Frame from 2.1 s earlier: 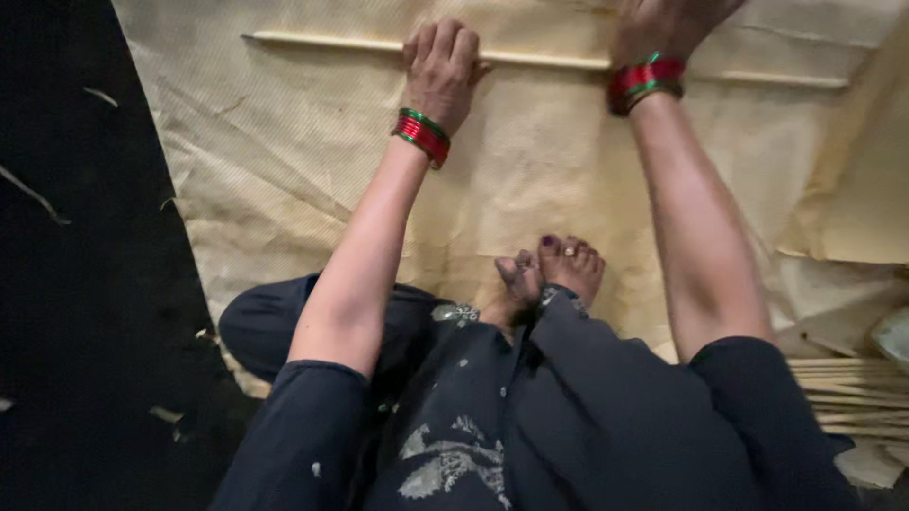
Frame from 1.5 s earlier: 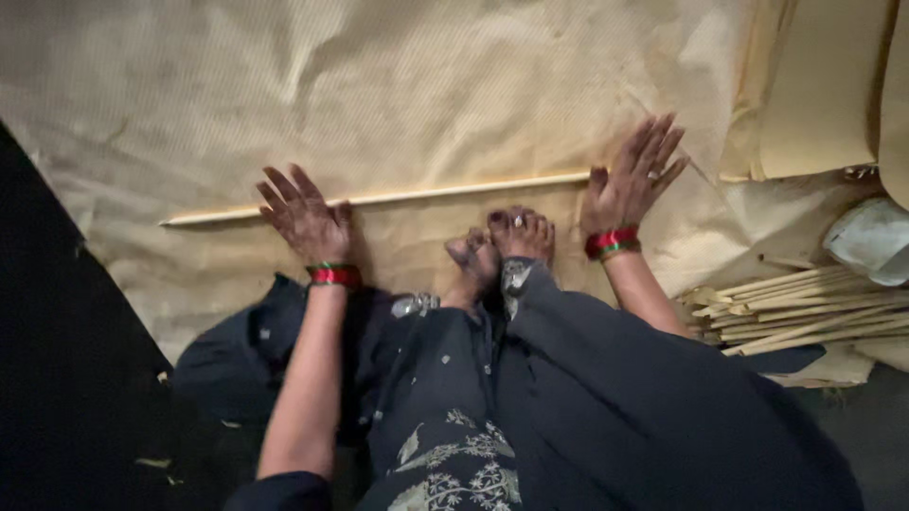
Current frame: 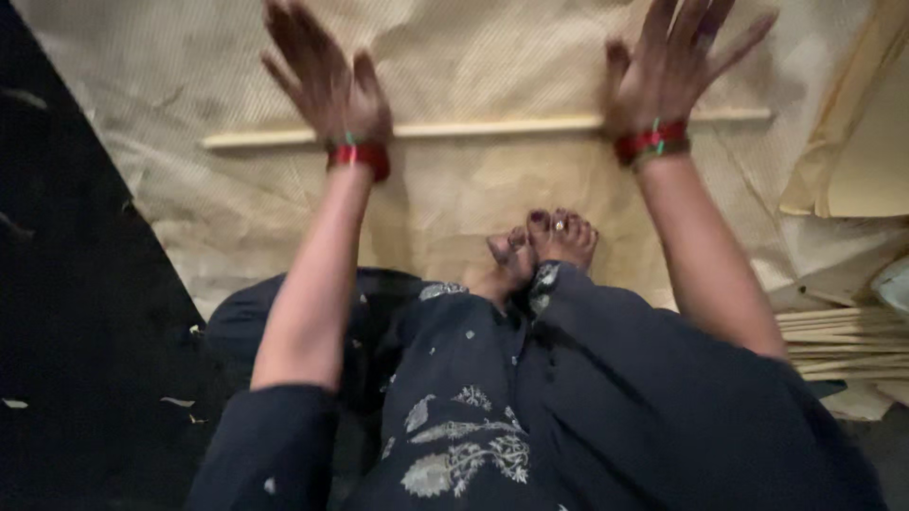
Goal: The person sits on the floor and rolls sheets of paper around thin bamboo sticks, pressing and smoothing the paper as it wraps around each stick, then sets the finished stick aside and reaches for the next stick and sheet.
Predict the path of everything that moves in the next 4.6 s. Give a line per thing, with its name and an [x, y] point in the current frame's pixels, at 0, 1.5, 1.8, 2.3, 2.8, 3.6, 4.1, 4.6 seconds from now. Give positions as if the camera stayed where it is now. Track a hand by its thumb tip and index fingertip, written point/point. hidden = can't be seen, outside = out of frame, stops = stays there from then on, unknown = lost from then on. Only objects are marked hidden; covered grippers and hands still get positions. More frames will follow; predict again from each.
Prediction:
paper-wrapped bamboo stick: [487, 128] [473, 169] [472, 189] [479, 132] [473, 179] [473, 126] [453, 157] [472, 81]
left hand: [360, 48]/[299, 10] [390, 161]/[333, 119] [359, 186]/[302, 158] [315, 57]/[235, 21] [302, 175]/[235, 147] [251, 42]/outside [374, 145]/[320, 107] unknown
right hand: [608, 34]/outside [616, 183]/[681, 125] [646, 192]/[685, 151] [684, 55]/[741, 11] [640, 186]/[743, 138] [673, 88]/[750, 41] [615, 181]/[688, 142] [676, 24]/outside

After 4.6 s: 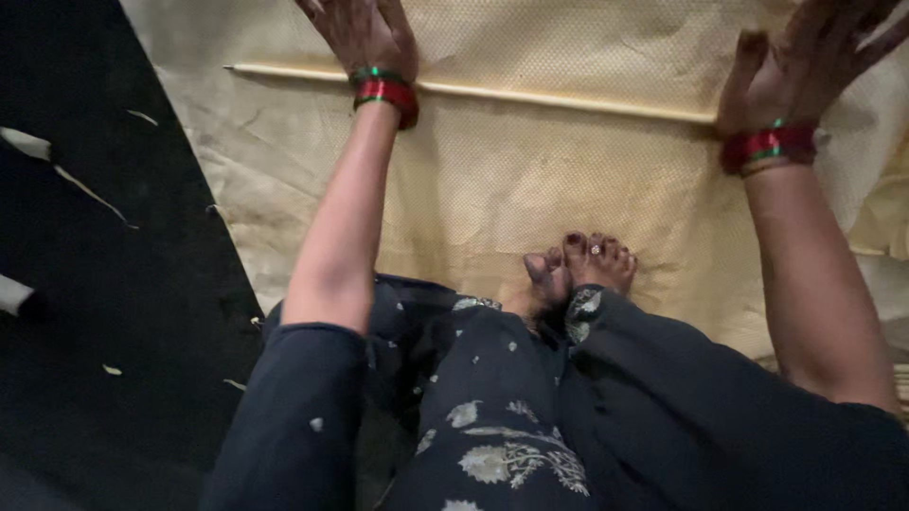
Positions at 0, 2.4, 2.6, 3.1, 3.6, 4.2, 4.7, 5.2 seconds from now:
paper-wrapped bamboo stick: [525, 98] [524, 129] [505, 165] [504, 153] [508, 145] [515, 167] [512, 129] [527, 206]
right hand: [744, 41]/outside [671, 101]/[743, 22] [653, 189]/[714, 129] [666, 108]/[736, 45] [650, 133]/[736, 70] [640, 161]/[718, 110] [645, 102]/[728, 31] [646, 206]/[703, 161]

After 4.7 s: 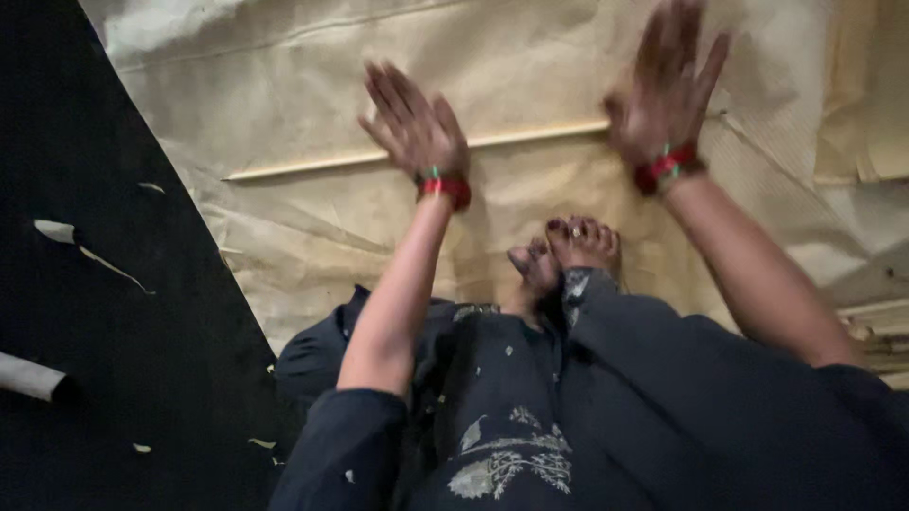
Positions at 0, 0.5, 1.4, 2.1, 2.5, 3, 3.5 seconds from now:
paper-wrapped bamboo stick: [483, 142] [513, 213] [507, 202] [500, 122] [508, 195] [497, 162] [500, 159]
left hand: [437, 100]/[388, 72] [411, 228]/[377, 212] [359, 215]/[309, 203] [273, 104]/[242, 82] [356, 224]/[324, 208] [306, 150]/[254, 128] [424, 184]/[399, 173]
right hand: [599, 95]/[654, 16] [626, 191]/[669, 138] [653, 192]/[712, 134] [673, 13]/outside [658, 163]/[707, 102] [669, 41]/outside [623, 144]/[665, 79]

